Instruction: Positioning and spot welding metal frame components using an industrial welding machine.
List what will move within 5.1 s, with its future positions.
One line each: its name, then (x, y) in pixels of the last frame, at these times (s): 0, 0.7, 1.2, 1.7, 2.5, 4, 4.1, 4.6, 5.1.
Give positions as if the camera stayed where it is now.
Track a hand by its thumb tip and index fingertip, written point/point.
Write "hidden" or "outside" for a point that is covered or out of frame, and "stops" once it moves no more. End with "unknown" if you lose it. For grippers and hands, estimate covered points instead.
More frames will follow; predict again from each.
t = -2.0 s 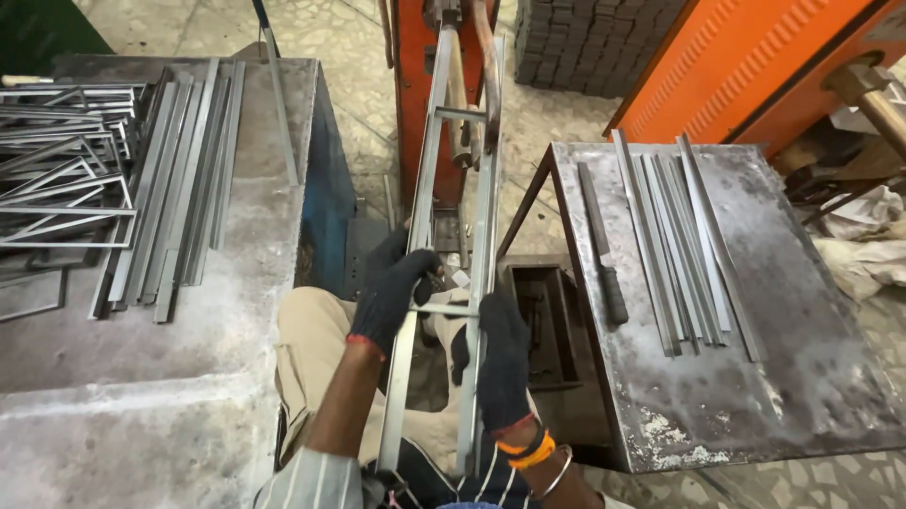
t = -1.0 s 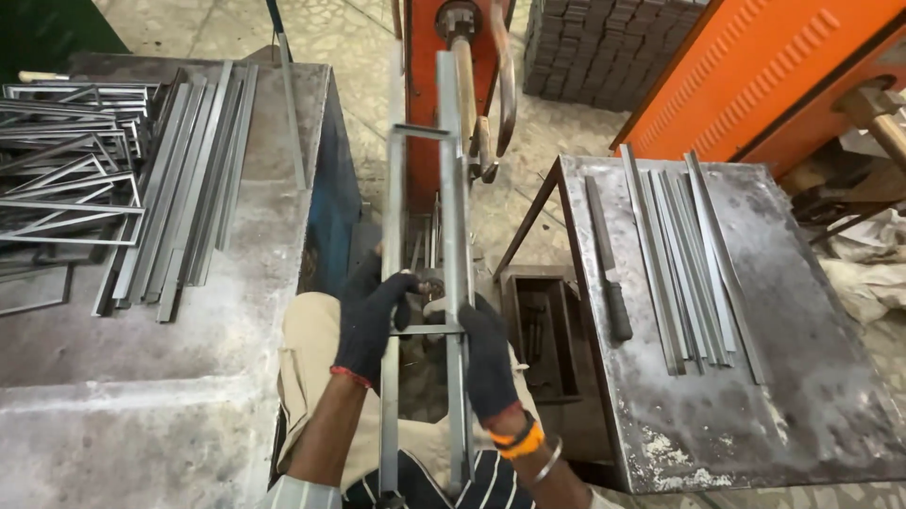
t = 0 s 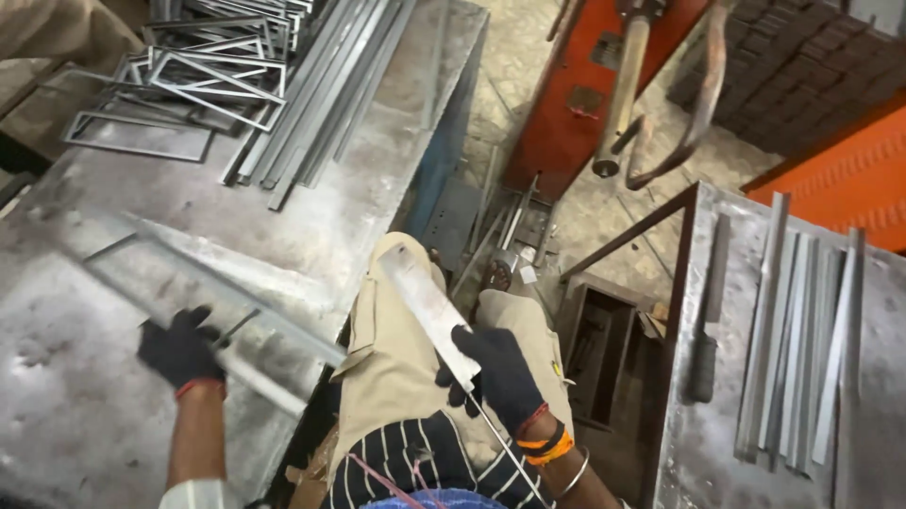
ladder-shaped metal frame with two rails: (187, 294) (113, 347) (113, 347) (113, 347) hidden hidden hidden hidden hidden
flat metal gauge plate with rod: (428, 314) (483, 213) (480, 241) (472, 246) (490, 236) (436, 238) (432, 248) (426, 255) (440, 254)
long metal angle strip: hidden hidden (364, 82) (362, 185) (467, 160) (428, 264) (425, 274) (424, 286) (437, 285)
rectangular metal frame with attached rail: hidden hidden (175, 257) (175, 257) (175, 257) (175, 257) (175, 257) (191, 268) (231, 281)
left hand: (186, 312)/(176, 308) (349, 204)/(343, 187) (336, 180)/(332, 179) (346, 301)/(339, 289) (460, 200)/(468, 217) (408, 201)/(426, 217) (404, 206)/(422, 223) (269, 284)/(233, 278) (267, 266)/(268, 259)
right hand: (456, 335)/(443, 359) (478, 261)/(471, 236) (475, 281)/(472, 264) (471, 287)/(462, 266) (481, 282)/(492, 283) (466, 291)/(421, 317) (456, 291)/(418, 323) (462, 295)/(428, 327) (470, 296)/(440, 325)

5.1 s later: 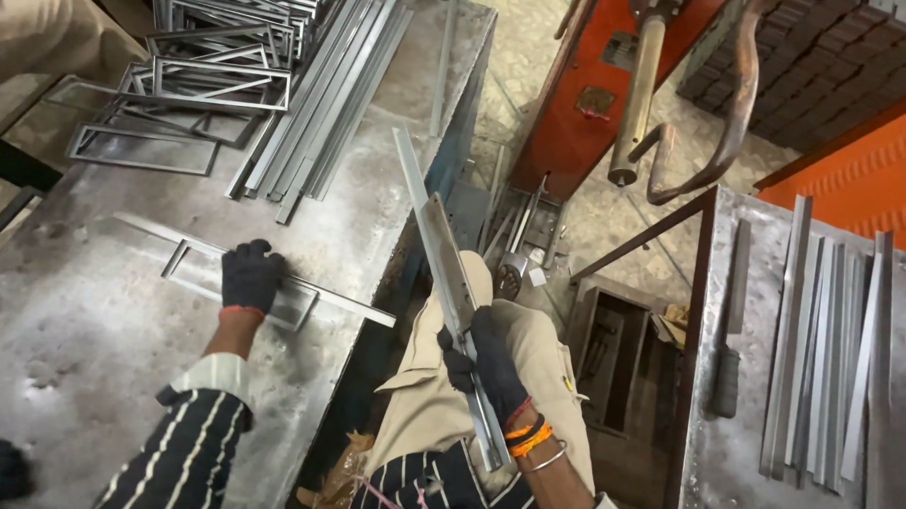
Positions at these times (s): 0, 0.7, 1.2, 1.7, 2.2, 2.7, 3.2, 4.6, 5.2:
flat metal gauge plate with rod: (450, 262) (455, 248) (477, 242) (553, 239) hidden hidden hidden hidden hidden
long metal angle strip: (446, 294) (448, 280) (470, 259) (543, 245) (641, 289) (663, 257) (671, 260) (662, 268) (696, 222)
rectangular metal frame with attached rail: (238, 283) (342, 207) (429, 221) (518, 213) (629, 251) (643, 220) (650, 216) (648, 227) (679, 176)
left hand: (274, 268)/(275, 261) (308, 159)/(294, 133) (404, 170)/(407, 164) (490, 234)/(478, 187) (585, 263)/(585, 203) (596, 233)/(604, 181) (604, 237)/(603, 178) (598, 259)/(603, 205) (621, 209)/(625, 155)
right hand: (480, 306)/(448, 335) (483, 306)/(448, 340) (482, 317)/(452, 331) (549, 318)/(526, 329) (627, 360)/(589, 383) (654, 325)/(609, 342) (660, 320)/(616, 325) (640, 339)/(596, 370) (677, 279)/(635, 287)

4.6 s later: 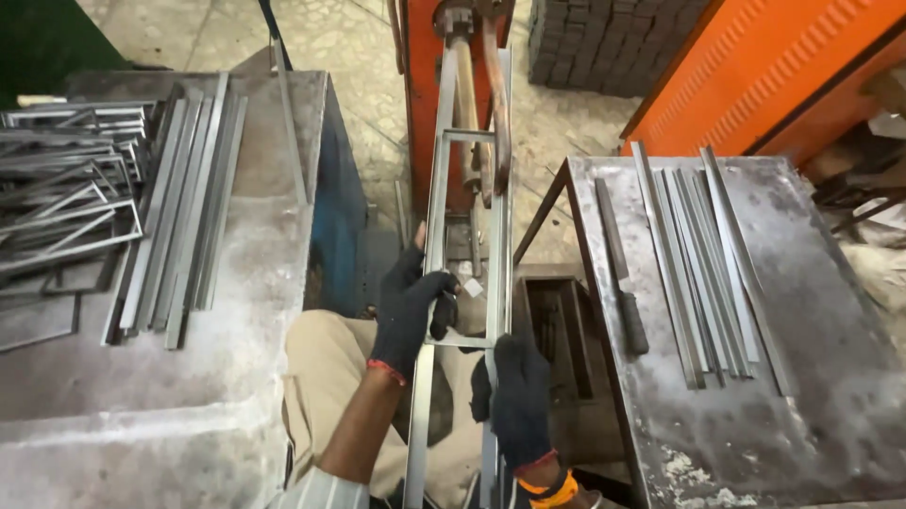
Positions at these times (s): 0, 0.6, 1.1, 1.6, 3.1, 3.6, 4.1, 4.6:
flat metal gauge plate with rod: hidden hidden hidden hidden (399, 261) (271, 451) (288, 331) (355, 337)
long metal angle strip: (498, 266) (505, 217) (500, 158) (509, 171) (385, 286) (77, 497) outside hidden
rectangular metal frame with attached rail: (464, 238) (471, 187) (468, 129) (480, 141) (348, 264) outside outside outside
left hand: (443, 278)/(434, 229) (451, 226)/(439, 178) (449, 153)/(448, 162) (458, 164)/(459, 170) (343, 305)/(346, 285) outside (137, 429)/(122, 422) (185, 310)/(181, 309)
right hand: (505, 335)/(483, 379) (510, 271)/(485, 291) (508, 198)/(491, 205) (514, 209)/(497, 215) (392, 327)/(417, 349) (324, 467)/(307, 464) (303, 371)/(295, 352) (366, 366)/(359, 354)

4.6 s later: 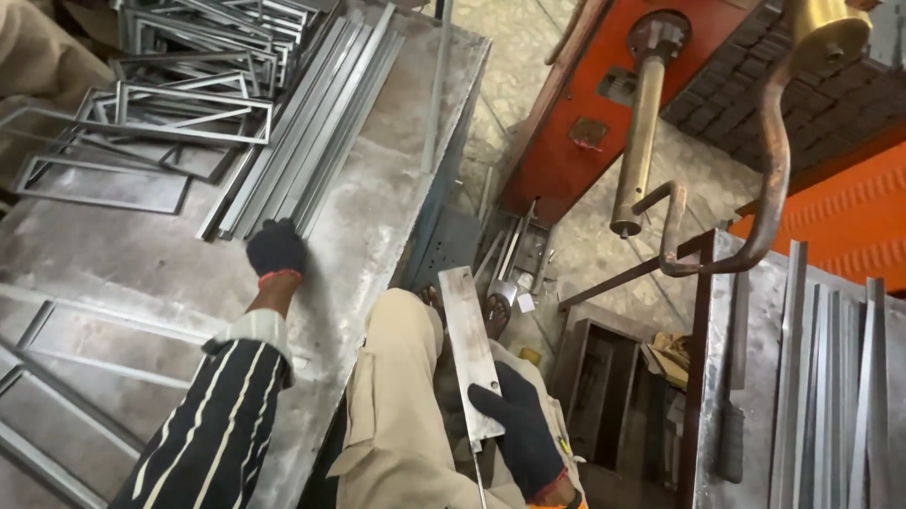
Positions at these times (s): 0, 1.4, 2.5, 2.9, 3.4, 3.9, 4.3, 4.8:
flat metal gauge plate with rod: (471, 351) (555, 308) (543, 298) (525, 308) (484, 330) (481, 341) (515, 333) (519, 306)
long metal angle strip: (340, 130) (523, 178) (514, 318) (499, 341) (475, 367) (476, 376) (508, 369) (504, 342)
rectangular metal frame with attached rail: (120, 344) (120, 344) (120, 344) (120, 344) (120, 344) (255, 347) (266, 351) (435, 250)
left hand: (294, 235)/(291, 233) (504, 312)/(508, 318) (520, 252)/(530, 251) (498, 246)/(516, 262) (289, 301)/(243, 295) (280, 329)/(279, 306) (275, 322)/(260, 314) (420, 229)/(416, 195)
right hand: (476, 390)/(467, 369) (547, 376)/(554, 367) (536, 362)/(549, 344) (540, 382)/(481, 387) (518, 381)/(462, 413) (518, 387)/(461, 421) (548, 384)/(487, 411) (530, 393)/(503, 392)

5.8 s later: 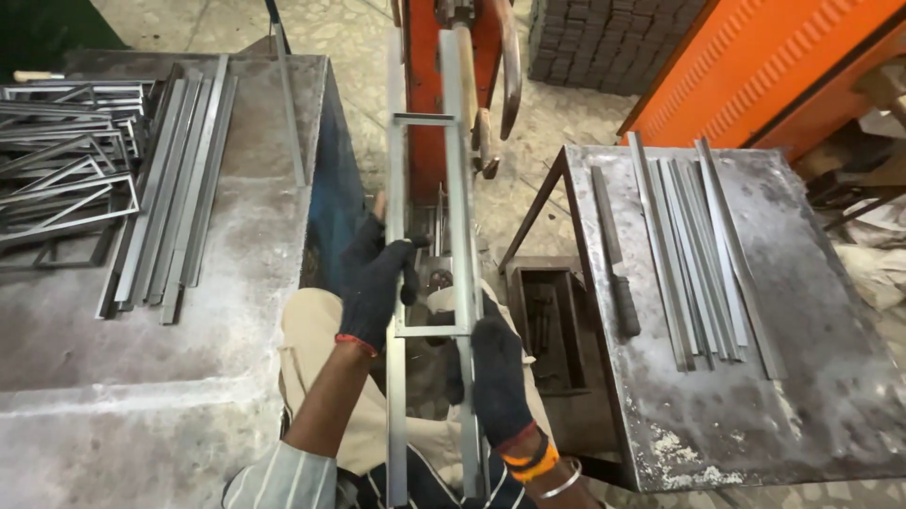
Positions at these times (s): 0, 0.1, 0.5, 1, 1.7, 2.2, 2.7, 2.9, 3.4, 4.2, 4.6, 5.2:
flat metal gauge plate with rod: hidden hidden hidden hidden hidden hidden hidden hidden hidden (397, 234) (322, 378) (308, 340)
long metal angle strip: (460, 254) (483, 252) (506, 223) (508, 227) (510, 166) (505, 140) (507, 167) (493, 223) (482, 267) (389, 250) (195, 334) outside
rectangular metal frame with attached rail: (429, 223) (458, 215) (520, 172) (522, 142) (503, 103) (490, 77) (484, 112) (470, 172) (462, 232) (311, 236) (91, 357) outside
left hand: (405, 240)/(380, 189) (428, 236)/(411, 182) (450, 212)/(439, 155) (448, 222)/(432, 174) (458, 175)/(463, 165) (455, 135)/(458, 142) (454, 163)/(460, 162) (433, 230)/(438, 216) (418, 286)/(427, 269) (347, 267)/(340, 236) (173, 366)/(172, 365) (74, 489)/outside
right hand: (482, 318)/(454, 329) (501, 320)/(458, 323) (529, 283)/(493, 315) (511, 314)/(506, 310) (528, 221)/(511, 209) (518, 168)/(507, 198) (511, 208)/(496, 228) (490, 282)/(479, 274) (470, 349)/(472, 322) (403, 309)/(410, 308) (349, 396)/(357, 416) (322, 357)/(322, 379)

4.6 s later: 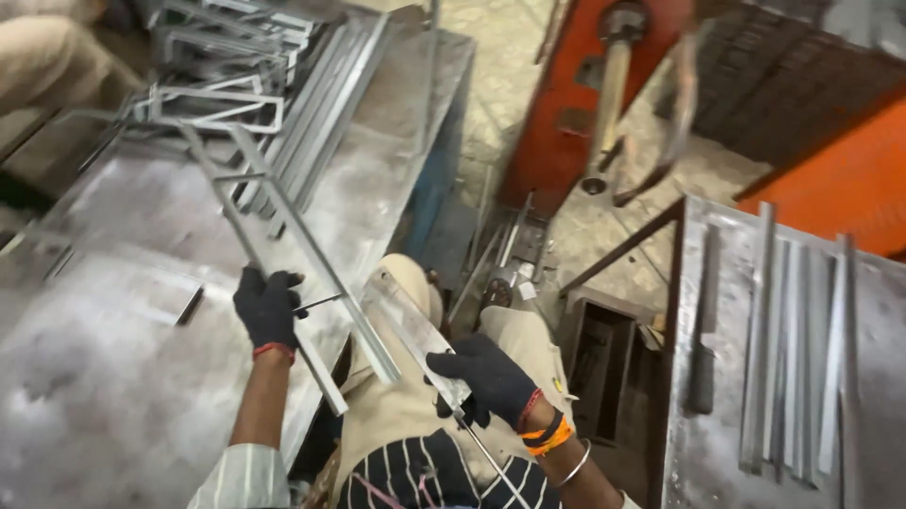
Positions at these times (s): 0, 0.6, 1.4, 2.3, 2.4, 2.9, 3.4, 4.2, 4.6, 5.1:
flat metal gauge plate with rod: (413, 332) (411, 294) (460, 269) (450, 287) (453, 289) (460, 287) (458, 284) (452, 285) (463, 282) (466, 235)
long metal angle strip: (311, 252) (116, 354) hidden hidden hidden hidden hidden hidden hidden hidden
rectangular metal frame with attached rail: (280, 240) (109, 382) hidden hidden hidden hidden hidden hidden hidden hidden
long metal angle strip: hidden hidden (354, 120) (378, 156) (376, 156) (378, 150) (373, 147) (374, 153) (393, 258) (444, 126)
left hand: (287, 272)/(285, 271) (172, 342)/(132, 346) (311, 202)/(313, 204) (345, 256)/(336, 254) (340, 254)/(337, 252) (344, 248)/(339, 244) (321, 234)/(321, 239) (346, 246)/(341, 243) (379, 269)/(412, 282) (439, 244)/(438, 231)
right hand: (432, 358)/(431, 379) (419, 314)/(410, 333) (460, 291)/(453, 284) (453, 311)/(441, 310) (456, 312)/(443, 312) (461, 310)/(449, 307) (459, 306)/(446, 305) (453, 306)/(443, 308) (454, 317)/(452, 296) (459, 271)/(477, 271)

